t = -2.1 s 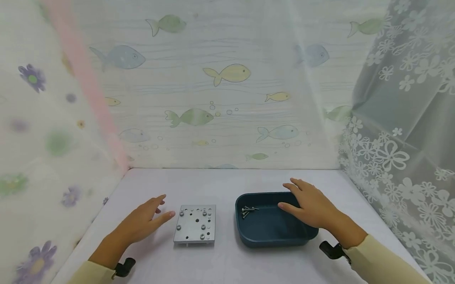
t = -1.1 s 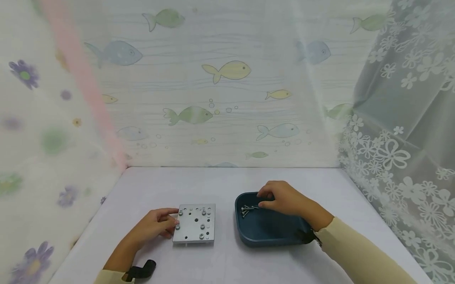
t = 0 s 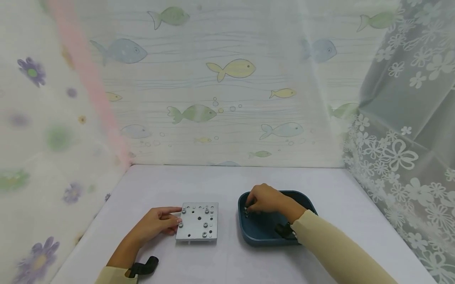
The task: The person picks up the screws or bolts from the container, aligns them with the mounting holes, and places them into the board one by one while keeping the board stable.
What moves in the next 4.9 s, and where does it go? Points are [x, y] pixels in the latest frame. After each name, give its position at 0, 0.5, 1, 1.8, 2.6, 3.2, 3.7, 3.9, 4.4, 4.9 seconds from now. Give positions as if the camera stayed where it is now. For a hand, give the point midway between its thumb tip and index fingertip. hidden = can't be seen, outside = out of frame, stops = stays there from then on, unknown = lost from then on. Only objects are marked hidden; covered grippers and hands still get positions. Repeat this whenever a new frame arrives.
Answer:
silver socket-head bolt: hidden hidden hidden [253, 205] [236, 209] [220, 219] [213, 224] [212, 225] stops
right hand: [245, 210] [245, 211] [248, 210] [252, 201] [234, 207] [218, 216] [211, 222] [210, 222] stops

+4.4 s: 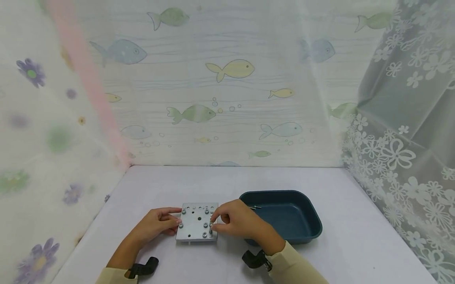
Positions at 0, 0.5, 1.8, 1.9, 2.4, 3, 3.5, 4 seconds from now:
right hand: [210, 225] [210, 225] [209, 231] [209, 231] [212, 224] [231, 210] [244, 204] [245, 208]

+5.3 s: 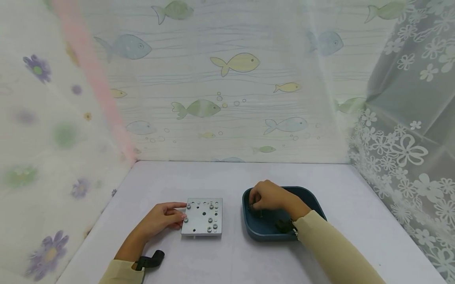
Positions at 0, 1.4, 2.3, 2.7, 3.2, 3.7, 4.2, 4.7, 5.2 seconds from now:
silver socket-head bolt: hidden [233, 200] [210, 215] [202, 220] [195, 225] stops
right hand: [250, 206] [231, 198] [208, 212] [200, 218] [193, 223] stops

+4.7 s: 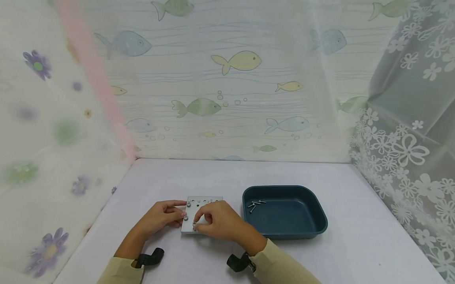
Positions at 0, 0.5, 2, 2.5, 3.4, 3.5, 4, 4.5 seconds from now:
silver socket-head bolt: [194, 226] [194, 225] [203, 208] stops
right hand: [192, 225] [192, 224] [201, 205] [200, 207] [202, 210] [202, 210] [203, 207] [220, 199]

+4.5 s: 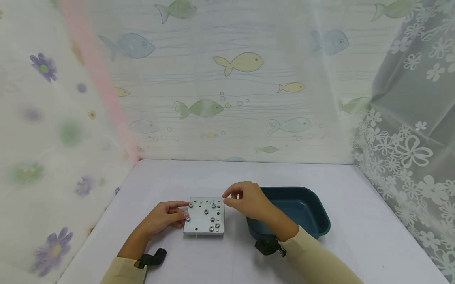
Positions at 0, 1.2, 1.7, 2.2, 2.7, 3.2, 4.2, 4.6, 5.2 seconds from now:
thin silver screw: hidden hidden hidden hidden hidden [254, 203] [229, 206] [214, 214] [200, 221]
right hand: [222, 200] [252, 208] [252, 214] [252, 214] [253, 210] [252, 202] [229, 204] [214, 210] [199, 219]

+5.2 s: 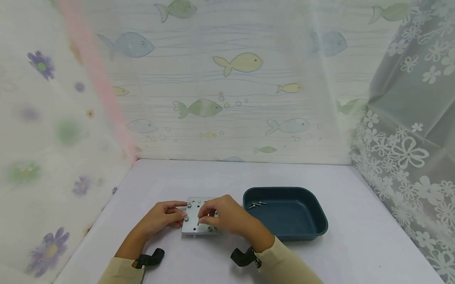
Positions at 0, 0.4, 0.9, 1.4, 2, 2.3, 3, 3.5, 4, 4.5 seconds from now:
right hand: [198, 220] [195, 223] [193, 225] [192, 229] [192, 231] [192, 229] [221, 208] [241, 201] [251, 202] [251, 206]

